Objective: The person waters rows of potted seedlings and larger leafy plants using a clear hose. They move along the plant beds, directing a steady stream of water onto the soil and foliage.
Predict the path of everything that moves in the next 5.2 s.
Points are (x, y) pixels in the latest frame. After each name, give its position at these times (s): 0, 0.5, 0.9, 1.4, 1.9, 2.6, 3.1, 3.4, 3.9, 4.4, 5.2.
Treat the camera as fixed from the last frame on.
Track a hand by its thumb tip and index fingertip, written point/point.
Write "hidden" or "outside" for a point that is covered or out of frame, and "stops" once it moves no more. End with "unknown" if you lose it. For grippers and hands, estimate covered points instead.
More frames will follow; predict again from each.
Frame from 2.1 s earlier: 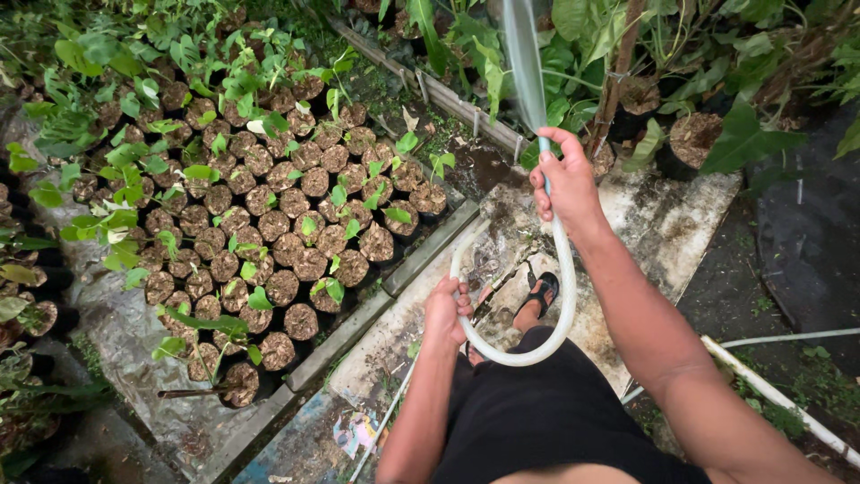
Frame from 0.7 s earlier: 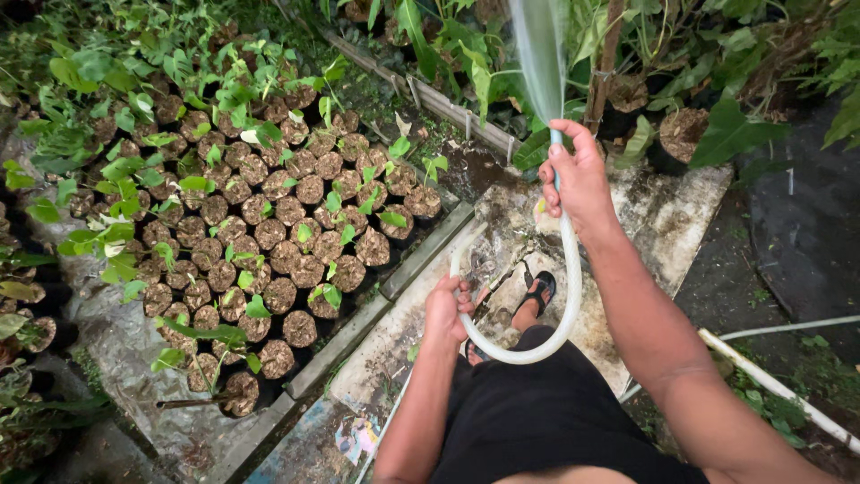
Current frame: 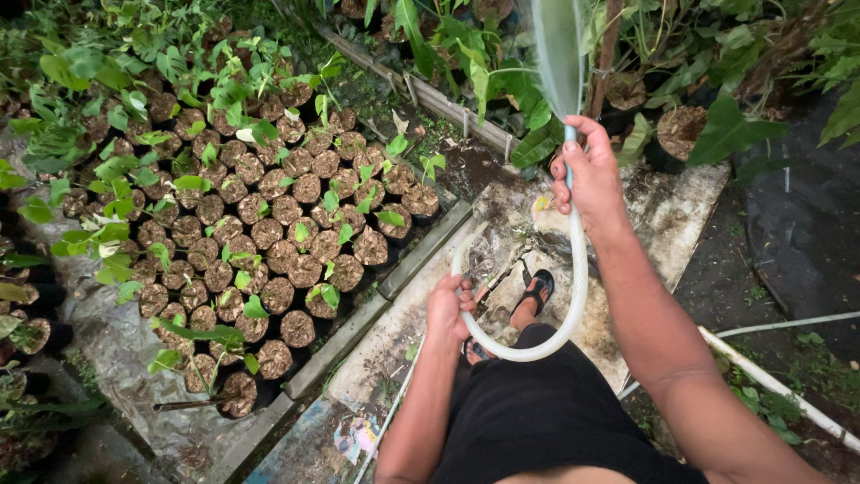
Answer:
left hand: (459, 277)/(461, 267) (459, 277)/(461, 267) (460, 278)/(461, 268) (458, 276)/(461, 277) (452, 277)/(456, 280) (453, 281)/(456, 285) (451, 283)/(455, 284) (452, 283)/(455, 286) (452, 284)/(457, 285) (452, 284)/(456, 285) (447, 288)/(450, 293)
right hand: (568, 141)/(565, 123) (576, 141)/(577, 121) (583, 142)/(584, 122) (563, 151)/(563, 131) (548, 170)/(548, 153) (532, 171)/(529, 155) (533, 174)/(528, 160) (532, 175)/(527, 160) (532, 173)/(528, 158) (528, 176)/(523, 162) (507, 188)/(500, 177)

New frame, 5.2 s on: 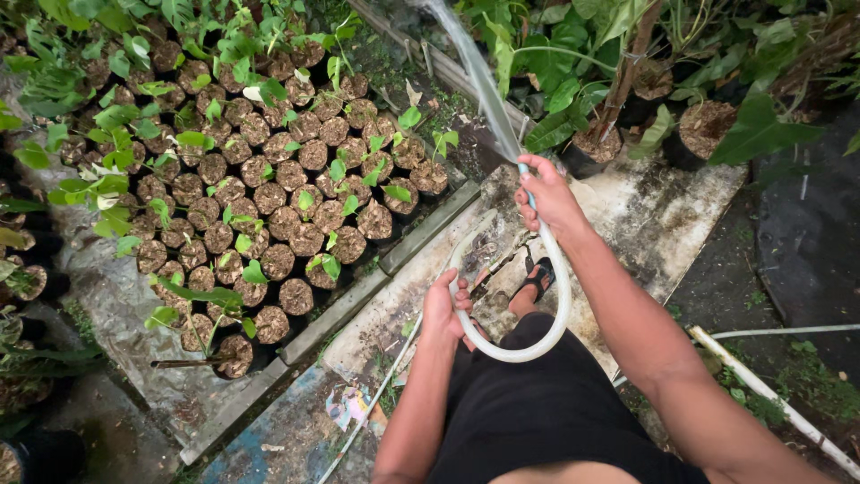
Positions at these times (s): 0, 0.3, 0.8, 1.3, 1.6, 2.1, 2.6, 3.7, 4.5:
clear garden hose: (535, 351) (535, 351) (533, 352) (529, 351) (530, 351) (526, 350) (527, 353) (528, 349) (515, 349)
right hand: (524, 175)/(518, 162) (521, 174)/(516, 161) (516, 173)/(510, 160) (501, 169)/(496, 156) (499, 172)/(494, 158) (506, 172)/(502, 159) (497, 167)/(491, 152) (527, 159)/(524, 141) (515, 181)/(514, 170)

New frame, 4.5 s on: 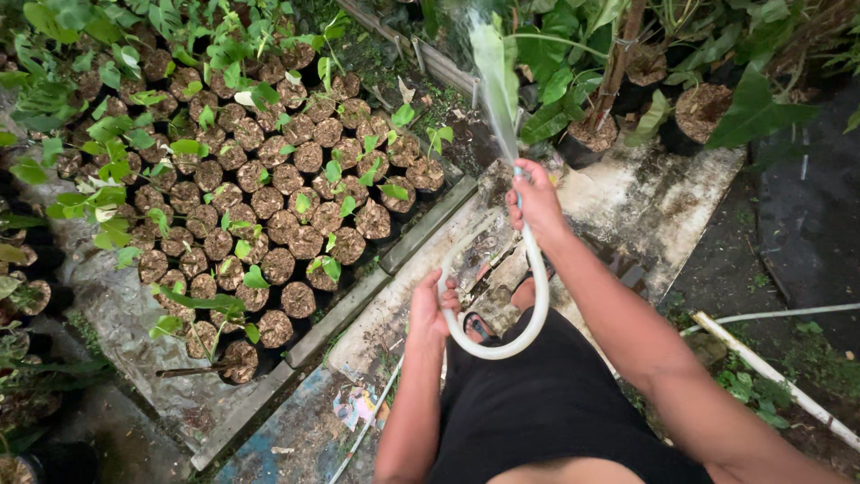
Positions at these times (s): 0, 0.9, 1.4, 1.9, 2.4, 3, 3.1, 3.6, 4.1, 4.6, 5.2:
clear garden hose: (517, 346) (491, 349) (491, 348) (492, 347) (491, 348) (518, 342) (525, 342) stops
left hand: (438, 270)/(445, 273) (407, 269)/(419, 272) (407, 270)/(419, 272) (409, 271)/(421, 273) (409, 271)/(422, 272) (434, 264)/(442, 267) (441, 263)/(446, 266) (448, 262)/(452, 264) stops
right hand: (516, 177)/(515, 165) (489, 190)/(491, 175) (490, 188)/(491, 174) (490, 183)/(490, 169) (490, 182)/(491, 167) (539, 162)/(538, 144) (547, 162)/(546, 145) stops

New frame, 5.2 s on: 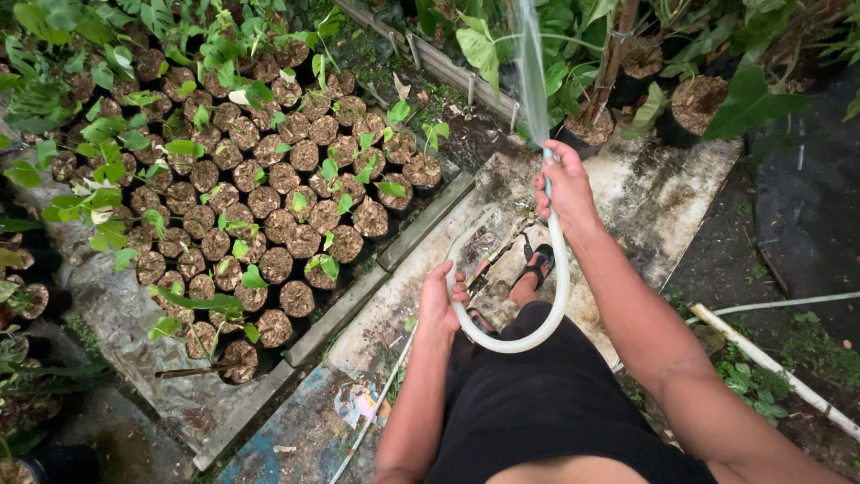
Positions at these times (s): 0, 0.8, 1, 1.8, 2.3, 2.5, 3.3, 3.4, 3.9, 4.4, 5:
clear garden hose: (533, 339) (535, 339) (535, 337) (531, 345) (533, 346) (533, 341) (537, 341) (540, 341) (556, 345) (613, 325) (638, 318)
left hand: (447, 262)/(454, 265) (447, 262)/(454, 264) (447, 262)/(454, 264) (447, 264)/(453, 266) (449, 265)/(456, 270) (448, 264)/(455, 268) (452, 259)/(458, 268) (454, 257)/(462, 266) (473, 253)/(480, 259) (518, 231)/(519, 235) (541, 227)/(540, 230)
right hand: (547, 161)/(546, 146) (549, 162)/(548, 147) (549, 160)/(546, 146) (532, 158)/(528, 142) (532, 157)/(528, 141) (541, 151)/(538, 133) (560, 146)/(559, 127) (565, 147)/(563, 128) (584, 149)/(581, 133) (667, 99)/(665, 76) (678, 90)/(673, 70)

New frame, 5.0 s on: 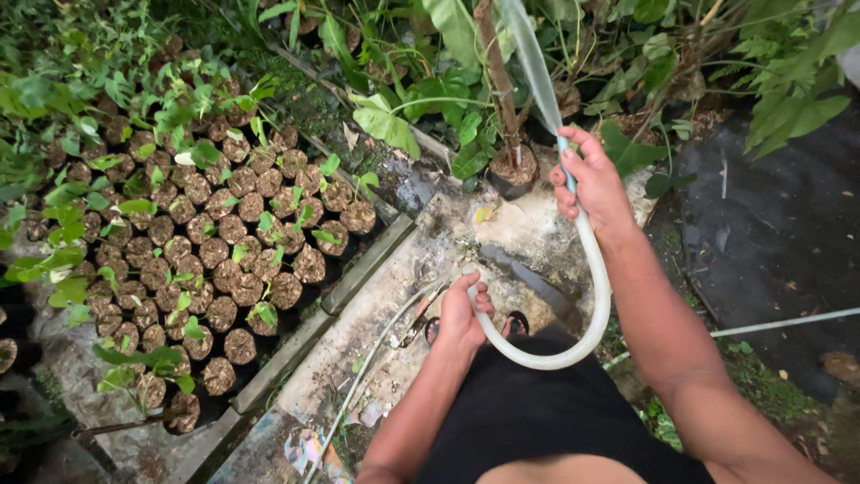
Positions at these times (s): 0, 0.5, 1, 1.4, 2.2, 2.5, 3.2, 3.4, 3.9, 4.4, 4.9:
right hand: (567, 150)/(560, 134) (568, 145)/(562, 125) (569, 142)/(564, 121) (568, 145)/(564, 124) (592, 137)/(589, 115) (596, 138)/(594, 116) (596, 140)/(592, 118) (594, 140)/(591, 118) (598, 141)/(596, 119) (608, 141)/(608, 120) (619, 144)/(621, 125)

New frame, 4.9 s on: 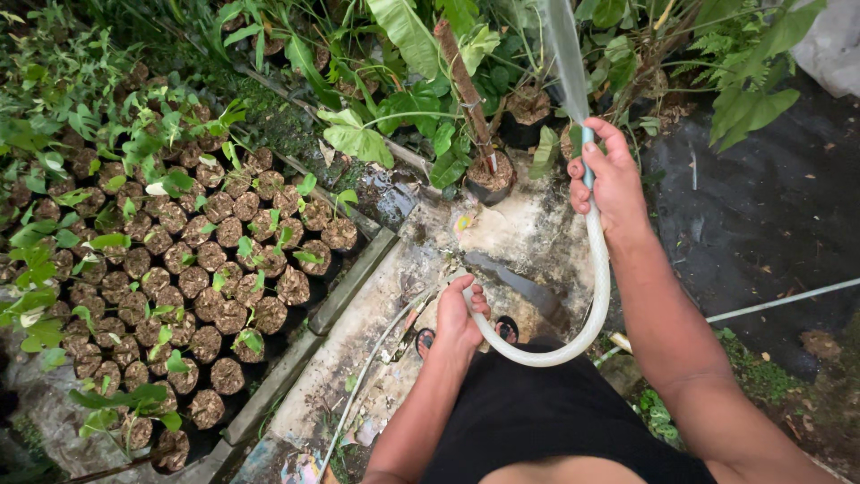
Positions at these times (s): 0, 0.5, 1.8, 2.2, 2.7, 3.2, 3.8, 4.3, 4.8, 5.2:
clear garden hose: (566, 354) (566, 353) (563, 353) (563, 353) (564, 359) (544, 352) (503, 359) (477, 364) (467, 371) (466, 373)
left hand: (469, 277)/(470, 281) (469, 275)/(472, 282) (466, 276)/(468, 283) (466, 276)/(468, 283) (467, 279)/(469, 286) (449, 279)/(452, 285) (427, 273)/(428, 279) (419, 271)/(419, 276) stops
right hand: (588, 144)/(588, 126) (588, 147)/(586, 129) (581, 146)/(580, 127) (582, 145)/(581, 127) (562, 162)/(556, 146) (570, 161)/(570, 145) (533, 181)/(536, 166) (521, 187)/(523, 173) (520, 194)/(520, 180) (519, 198)/(518, 183)

